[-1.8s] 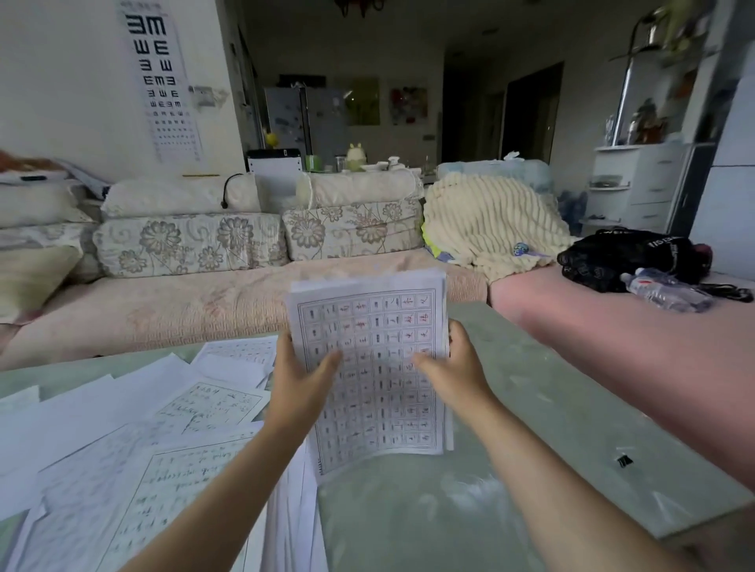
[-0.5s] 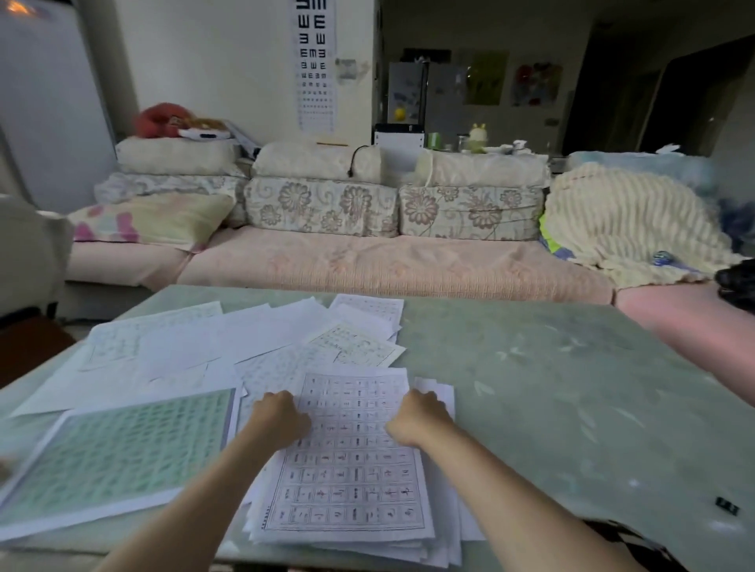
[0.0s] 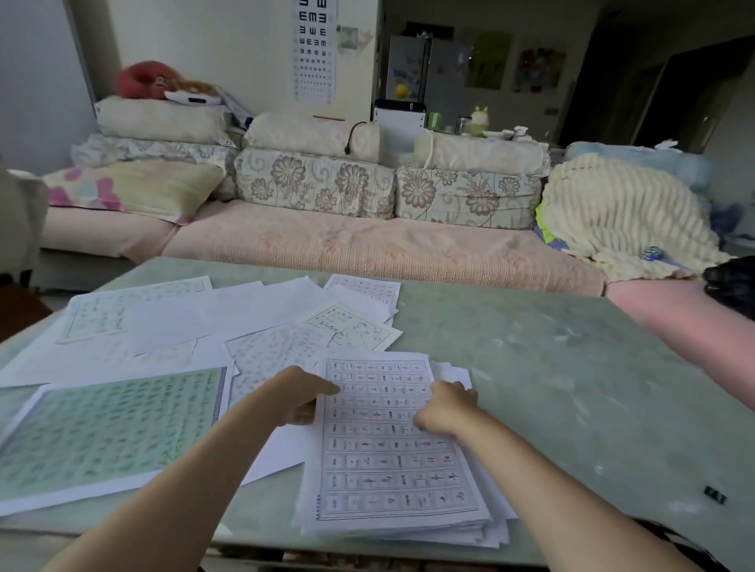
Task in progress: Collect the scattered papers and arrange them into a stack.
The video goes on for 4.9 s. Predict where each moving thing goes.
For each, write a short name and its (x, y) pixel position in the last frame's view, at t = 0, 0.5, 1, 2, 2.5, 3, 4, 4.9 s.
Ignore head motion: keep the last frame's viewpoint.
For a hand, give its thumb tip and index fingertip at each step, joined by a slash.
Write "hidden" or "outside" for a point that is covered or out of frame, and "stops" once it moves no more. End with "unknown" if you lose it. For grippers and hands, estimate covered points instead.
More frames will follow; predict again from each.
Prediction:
stack of character grid worksheets: (387, 436) (390, 413) (413, 394) (450, 336) (438, 336) (450, 341) (456, 342) (466, 337)
loose pile of white papers: (466, 454) (469, 429) (495, 409) hidden hidden hidden hidden hidden
left hand: (338, 396)/(321, 399) (355, 386)/(352, 370) (379, 357)/(374, 337) (411, 279)/(402, 271) (393, 271)/(391, 286) (412, 223)/(400, 224) (483, 274)/(494, 214) (441, 299)/(440, 286)
right hand: (419, 421)/(429, 402) (453, 392)/(464, 386) (471, 364)/(483, 360) (496, 327)/(487, 300) (485, 321)/(478, 303) (499, 300)/(497, 281) (501, 299)/(502, 275) (524, 281)/(572, 216)

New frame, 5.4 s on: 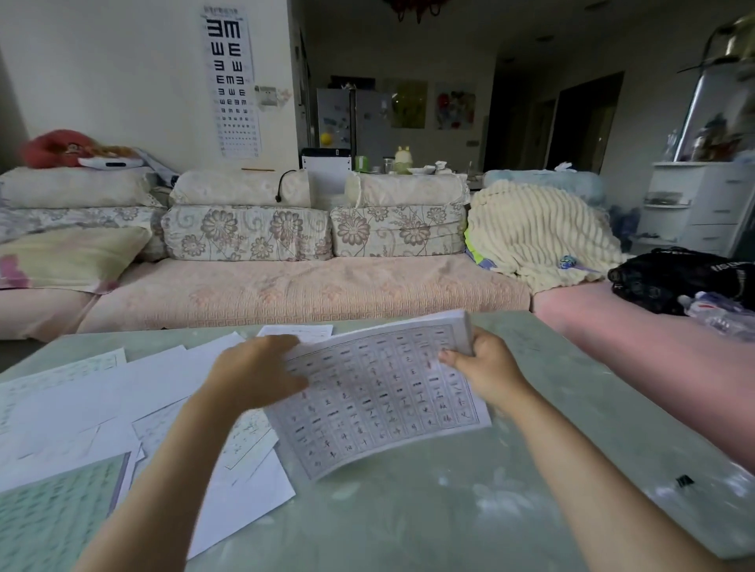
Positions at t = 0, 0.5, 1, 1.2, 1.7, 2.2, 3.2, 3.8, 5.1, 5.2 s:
stack of character grid worksheets: (375, 392) (371, 402) (366, 398) (378, 401) (374, 410) (418, 352) (464, 432) (464, 437) (450, 411) (450, 411)
green calligraphy sheet: (57, 517) (57, 517) (57, 517) (57, 517) (57, 517) (57, 517) (57, 517) (57, 517) outside (92, 558)
left hand: (307, 374)/(299, 357) (317, 371)/(297, 356) (301, 368)/(277, 337) (396, 366)/(394, 313) (393, 362)/(394, 352) (386, 328)/(385, 311) (432, 421)/(420, 423) (433, 416)/(429, 401) (151, 483)/(123, 440) (173, 469)/(139, 435)
right hand: (439, 354)/(436, 342) (429, 389)/(433, 367) (442, 390)/(434, 367) (444, 391)/(433, 369) (446, 386)/(444, 364) (470, 354)/(468, 335) (514, 425)/(515, 421) (459, 406)/(458, 398) (203, 469)/(211, 425) (180, 470)/(198, 423)

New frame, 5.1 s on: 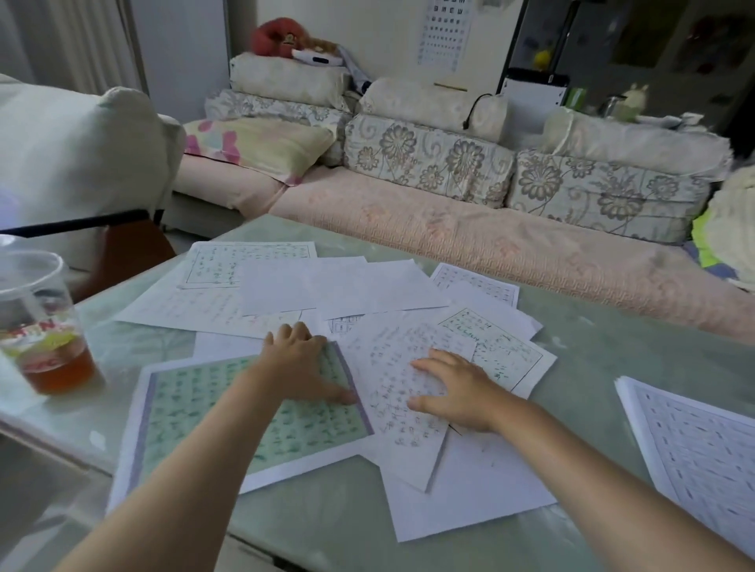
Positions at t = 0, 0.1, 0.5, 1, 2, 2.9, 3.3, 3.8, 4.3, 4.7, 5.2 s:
green calligraphy sheet: (242, 419) (271, 418) (303, 437) (370, 385) (443, 396) (485, 402) (460, 373) (506, 418) (537, 499) stops
white sheet with gray handwriting: (407, 389) (407, 389) (407, 389) (454, 395) (521, 459) (552, 344) (570, 351) hidden hidden hidden hidden
bordered white sheet with green writing: (498, 351) (498, 351) (498, 351) (502, 360) (559, 353) (448, 353) (499, 257) hidden hidden hidden hidden
blank white sheet: (493, 310) (493, 310) (493, 310) (493, 310) (493, 310) (493, 310) (493, 310) (493, 310) (493, 310) (453, 327) (429, 298)
left hand: (361, 396)/(327, 336) (379, 390)/(340, 337) (325, 384)/(295, 339) (346, 325)/(332, 324) (408, 356)/(387, 321) (452, 354)/(426, 356) (423, 352)/(409, 326) (452, 383)/(444, 381) (423, 341)/(398, 326) (413, 344)/(414, 341) (357, 326)/(360, 308)
right hand: (406, 403)/(409, 356) (387, 395)/(399, 349) (378, 394)/(387, 352) (461, 361)/(474, 349) (478, 371)/(492, 367) (504, 386)/(512, 357) (521, 377)/(559, 349) (554, 400)/(560, 385) (471, 389)/(472, 354) (469, 391)/(472, 356) (501, 324)/(464, 352)

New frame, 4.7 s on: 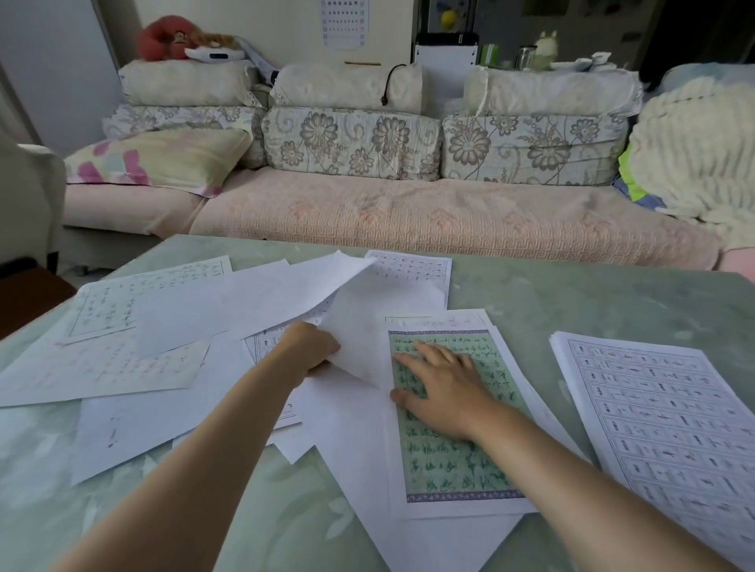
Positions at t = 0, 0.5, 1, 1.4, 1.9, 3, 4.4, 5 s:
blank white sheet: (372, 321) (310, 303) (442, 400) (459, 401) (430, 372) (430, 372) (430, 372) hidden
few blank white sheets: (248, 301) (248, 301) (248, 301) (248, 301) (248, 301) (222, 310) (351, 349) (473, 409)
left hand: (329, 349)/(329, 346) (235, 351)/(240, 328) (370, 408)/(350, 356) (427, 426)/(420, 382) (244, 346)/(234, 319) (195, 348)/(200, 332) (290, 349)/(269, 342) (410, 387)/(396, 367)
right hand: (392, 389)/(396, 348) (404, 311)/(375, 349) (493, 395)/(496, 384) (466, 395)/(457, 380) (292, 345)/(302, 320) (240, 345)/(220, 336) (417, 361)/(406, 325) (454, 405)/(450, 373)

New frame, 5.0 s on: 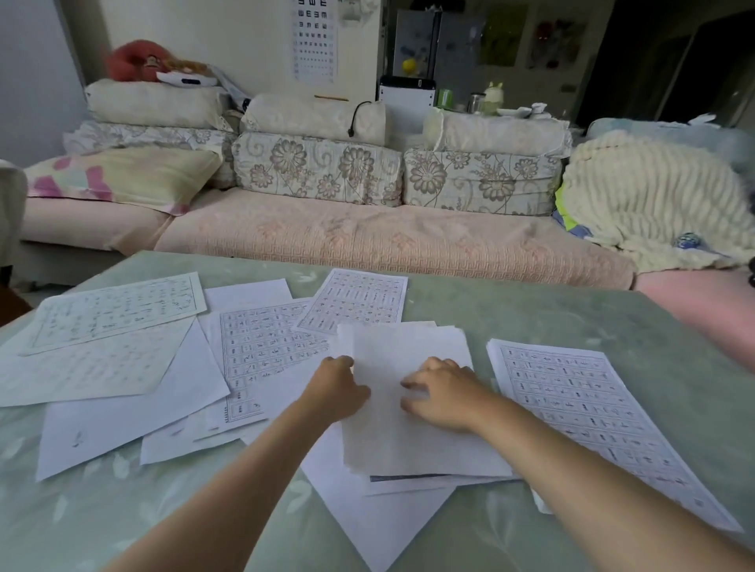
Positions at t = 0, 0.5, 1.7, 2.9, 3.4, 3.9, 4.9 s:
few blank white sheets: (415, 401) (398, 393) (398, 393) (398, 393) (398, 393) (398, 393) hidden
character grid worksheet: (356, 301) (356, 301) (275, 325) (211, 266) (365, 273) (406, 313) (427, 402)
character grid worksheet: (265, 351) (265, 351) (265, 351) (258, 371) (359, 373) hidden hidden
left hand: (364, 386)/(353, 371) (306, 320)/(292, 307) (236, 330)/(216, 330) (165, 260)/(159, 240) (308, 274)/(300, 250) (354, 296)/(355, 282) (380, 380)/(367, 376)
right hand: (401, 399)/(399, 374) (350, 331)/(350, 314) (265, 348)/(266, 329) (271, 290)/(273, 276) (416, 302)/(414, 280) (454, 328)/(449, 307) (469, 404)/(466, 359)

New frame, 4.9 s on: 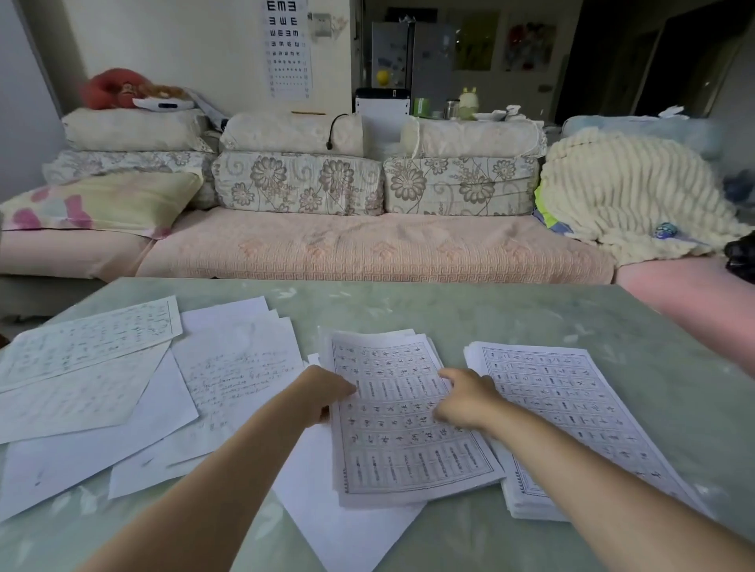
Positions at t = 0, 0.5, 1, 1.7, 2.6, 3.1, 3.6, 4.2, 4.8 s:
character grid worksheet: (401, 413) (393, 414) (374, 364) (389, 335) (392, 340) (403, 338) (539, 401) (579, 427) (563, 425)
left hand: (353, 394)/(342, 390) (342, 390)/(332, 379) (327, 350)/(331, 325) (342, 296)/(331, 288) (349, 293)/(338, 273) (341, 330)/(336, 321) (464, 374)/(473, 375) (502, 386)/(486, 390) (445, 388)/(426, 362)
right hand: (443, 412)/(441, 367) (437, 404)/(442, 367) (431, 355)/(454, 322) (428, 325)/(431, 300) (442, 322)/(441, 294) (456, 352)/(452, 326) (596, 391)/(576, 381) (648, 428)/(632, 433) (506, 398)/(499, 369)

